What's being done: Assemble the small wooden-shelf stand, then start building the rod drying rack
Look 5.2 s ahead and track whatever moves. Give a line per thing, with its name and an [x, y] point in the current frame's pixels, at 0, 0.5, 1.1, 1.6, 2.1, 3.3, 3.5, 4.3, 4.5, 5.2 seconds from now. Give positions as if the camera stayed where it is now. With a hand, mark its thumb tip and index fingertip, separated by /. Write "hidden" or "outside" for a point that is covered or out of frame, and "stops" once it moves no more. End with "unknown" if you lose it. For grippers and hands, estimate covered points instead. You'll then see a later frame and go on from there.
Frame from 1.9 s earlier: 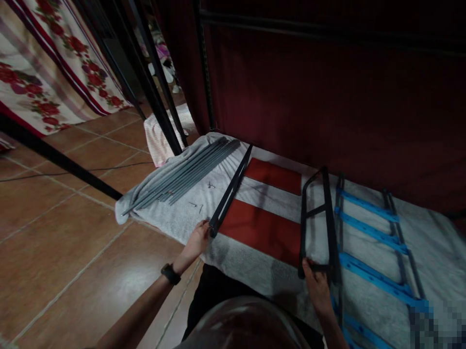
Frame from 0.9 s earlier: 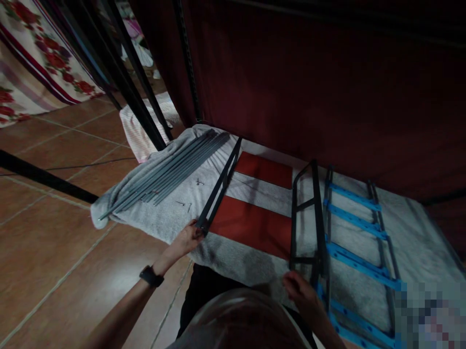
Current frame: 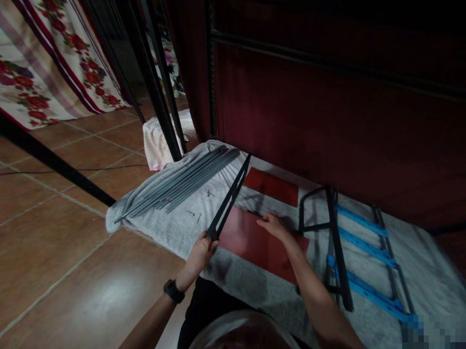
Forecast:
large red-brown wooden shelf: [262, 242] [266, 249] [268, 261] stops
right hand: [260, 220]/[263, 222] [266, 236]/[265, 233] [262, 256]/[260, 254] [258, 257]/[253, 248] stops

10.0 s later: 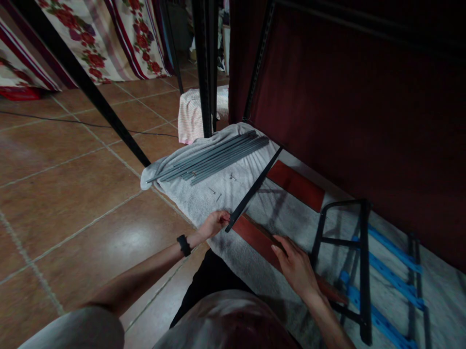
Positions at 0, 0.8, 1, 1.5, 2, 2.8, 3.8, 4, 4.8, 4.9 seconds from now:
large red-brown wooden shelf: [283, 256] [285, 260] [284, 260] [285, 260] [281, 260] [282, 261] [275, 259] [274, 259] [278, 263] [279, 264]
small screw: [218, 197] [218, 197] [218, 197] [218, 197] [217, 197] [223, 199] [228, 208] [227, 210] [228, 214] [229, 213]
left hand: [231, 226]/[231, 225] [240, 225]/[246, 216] [241, 225]/[245, 218] [240, 225]/[243, 221] [218, 197]/[222, 195] [224, 197]/[226, 199] [229, 204]/[230, 204] [228, 204]/[229, 205] [232, 210]/[231, 209] [232, 210]/[231, 208]
right hand: [277, 247]/[272, 237] [274, 251]/[270, 241] [273, 251]/[269, 240] [249, 232]/[246, 210] [246, 225]/[234, 209] [245, 225]/[236, 208] [245, 225]/[242, 208] [245, 226]/[242, 208] [246, 228]/[242, 216] [246, 229]/[240, 219]

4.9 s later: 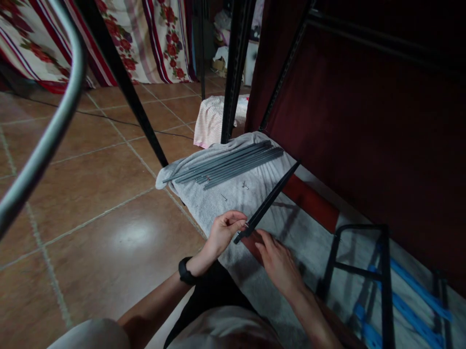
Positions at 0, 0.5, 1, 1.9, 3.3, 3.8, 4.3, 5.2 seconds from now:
small screw: [245, 226] [249, 223] [251, 223] [250, 224] [233, 227] hidden hidden hidden
left hand: [249, 222]/[246, 220] [249, 222]/[247, 220] [250, 222]/[247, 219] [249, 222]/[249, 226] [246, 224]/[251, 230] [247, 226]/[250, 230] stops

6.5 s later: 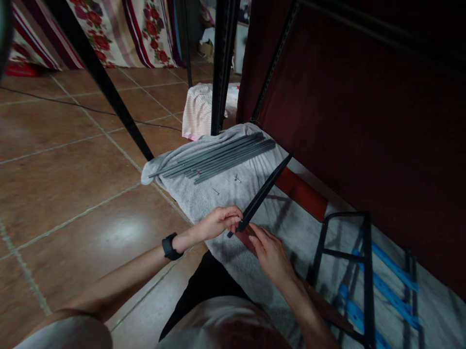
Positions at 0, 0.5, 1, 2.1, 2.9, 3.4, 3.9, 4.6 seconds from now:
large red-brown wooden shelf: [289, 274] [287, 276] [285, 275] [280, 271] [289, 275] [294, 279] [298, 281] [298, 282]
left hand: [243, 220]/[242, 225] [245, 234]/[246, 221] [245, 233]/[246, 216] [242, 234]/[249, 215] [244, 218]/[243, 219] [246, 220]/[244, 220] [246, 222]/[244, 218] [245, 218]/[244, 217]
right hand: [254, 237]/[245, 224] [254, 238]/[246, 223] [254, 237]/[246, 223] [253, 238]/[247, 225] [254, 241]/[251, 227] [259, 241]/[253, 234] stops

